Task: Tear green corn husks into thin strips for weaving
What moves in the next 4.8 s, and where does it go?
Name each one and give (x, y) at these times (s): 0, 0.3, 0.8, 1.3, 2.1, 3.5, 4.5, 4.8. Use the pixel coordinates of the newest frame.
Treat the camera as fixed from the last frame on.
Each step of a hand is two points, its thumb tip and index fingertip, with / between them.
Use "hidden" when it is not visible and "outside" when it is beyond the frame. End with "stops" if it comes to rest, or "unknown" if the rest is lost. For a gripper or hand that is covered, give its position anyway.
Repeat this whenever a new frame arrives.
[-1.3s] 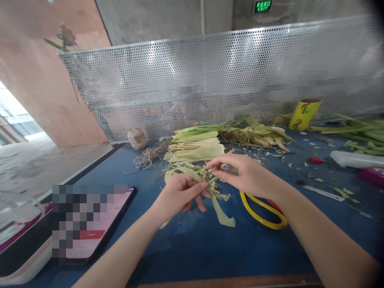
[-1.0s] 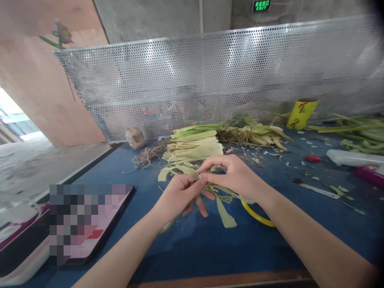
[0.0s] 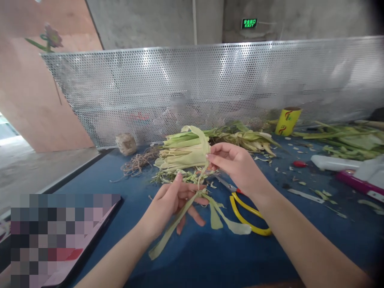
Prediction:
pale green corn husk torn into strips: (200, 180) (200, 179) (199, 193) (197, 195) (194, 200) (187, 196) (186, 193) (189, 194)
left hand: (189, 176)/(207, 190) (204, 191)/(208, 192) (194, 191)/(196, 184) (190, 210)/(192, 180) (190, 207)/(195, 200) (170, 193)/(180, 189) (142, 173)/(141, 179) (157, 178)/(166, 182)
right hand: (207, 157)/(209, 157) (205, 165)/(204, 161) (205, 182)/(193, 178) (211, 188)/(201, 185) (211, 192)/(206, 181) (207, 197)/(202, 196) (208, 193)/(202, 192) (208, 193)/(206, 193)

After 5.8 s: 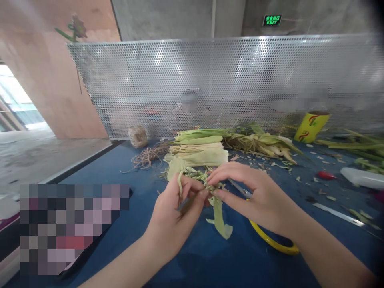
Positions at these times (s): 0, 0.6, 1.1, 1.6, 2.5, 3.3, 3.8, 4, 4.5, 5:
pale green corn husk torn into strips: (209, 192) (213, 198) (218, 208) (207, 205) (208, 192) (201, 201) (190, 189) (190, 182) (191, 180) (203, 199)
single narrow corn husk strip: hidden hidden hidden hidden (178, 256) (171, 273) stops
left hand: (201, 194)/(191, 202) (206, 197)/(222, 190) (208, 204)/(214, 205) (195, 192)/(203, 190) (192, 185)/(200, 175) (199, 187)/(204, 189) (183, 167)/(184, 172) (184, 163)/(186, 169) (192, 168)/(192, 174) (214, 191)/(208, 189)
right hand: (218, 192)/(210, 189) (221, 186)/(217, 194) (226, 180)/(222, 186) (213, 191)/(207, 194) (218, 181)/(217, 183) (221, 194)/(219, 194) (255, 167)/(253, 169) (279, 156)/(274, 146) (221, 172)/(216, 156) (201, 188)/(191, 178)

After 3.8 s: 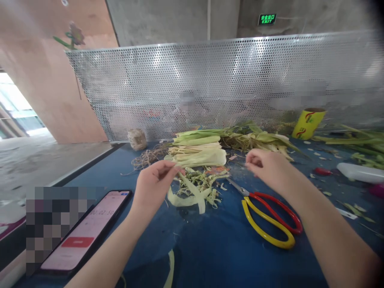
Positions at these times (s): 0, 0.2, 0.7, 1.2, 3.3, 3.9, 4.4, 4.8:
pale green corn husk torn into strips: (187, 189) (187, 182) (188, 180) (199, 198) (205, 184) (216, 179) (217, 155) (229, 153)
single narrow corn husk strip: (171, 268) (171, 268) (171, 268) (171, 268) (171, 268) (159, 237) (201, 203) (216, 189)
left hand: (179, 168)/(182, 172) (180, 164)/(183, 169) (188, 168)/(189, 175) (210, 190)/(204, 188) (183, 277)/(158, 241) (175, 221)/(169, 228) (186, 201)/(180, 201) (202, 185)/(197, 185)
right hand: (250, 166)/(248, 167) (273, 154)/(269, 144) (215, 171)/(211, 156) (197, 188)/(188, 178) (215, 164)/(211, 171) (237, 148)/(230, 161) (250, 146)/(244, 146) (259, 153)/(255, 156)

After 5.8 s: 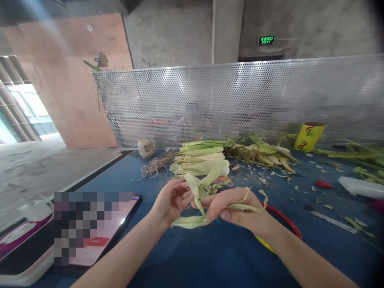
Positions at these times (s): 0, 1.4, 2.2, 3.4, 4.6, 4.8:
pale green corn husk torn into strips: (201, 200) (187, 192) (186, 189) (196, 196) (219, 199) (225, 200)
left hand: (185, 180)/(192, 187) (186, 177)/(181, 184) (183, 177)/(181, 185) (191, 191)/(192, 192) (176, 179)/(171, 169) (168, 176)/(165, 163)
right hand: (220, 217)/(210, 221) (175, 265)/(176, 249) (196, 224)/(188, 231) (198, 180)/(201, 172) unknown

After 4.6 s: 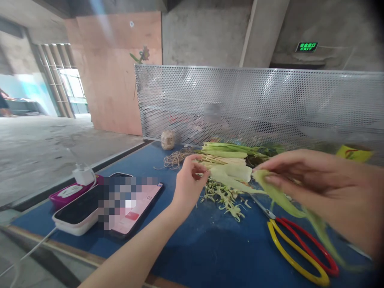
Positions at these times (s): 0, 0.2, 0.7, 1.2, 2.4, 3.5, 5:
pale green corn husk torn into strips: (266, 201) (276, 203) (226, 207) (226, 207) (233, 196) (245, 198) (244, 205)
left hand: (207, 173)/(203, 162) (200, 169)/(200, 156) (222, 179)/(219, 171) (223, 178)/(221, 172) (230, 167)/(224, 165) (241, 175)/(237, 169) (238, 177)/(226, 167)

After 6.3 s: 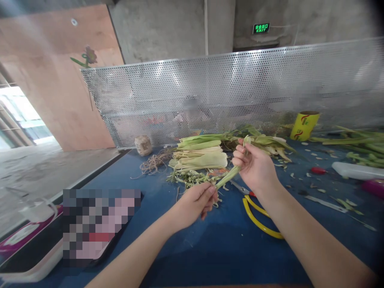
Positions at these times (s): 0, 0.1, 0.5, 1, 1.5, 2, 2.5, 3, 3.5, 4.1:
pale green corn husk torn into strips: (228, 176) (227, 176) (195, 152) (177, 167) (177, 168) (179, 167) (192, 169) (196, 172) stops
left hand: (217, 188)/(214, 202) (215, 185)/(211, 200) (187, 164)/(181, 175) (168, 153)/(168, 165) (171, 156)/(169, 167) (173, 157)/(175, 163) (190, 178)/(195, 167) (195, 178)/(197, 168) (195, 169)/(194, 170) (191, 163)/(187, 169)
right hand: (243, 144)/(242, 142) (244, 144)/(243, 142) (223, 155)/(213, 154) (178, 193)/(177, 198) (175, 204)/(177, 207) (185, 179)/(185, 186) (191, 178)/(198, 187) (192, 172)/(202, 183) (198, 166)/(206, 177) (199, 175)/(196, 174)

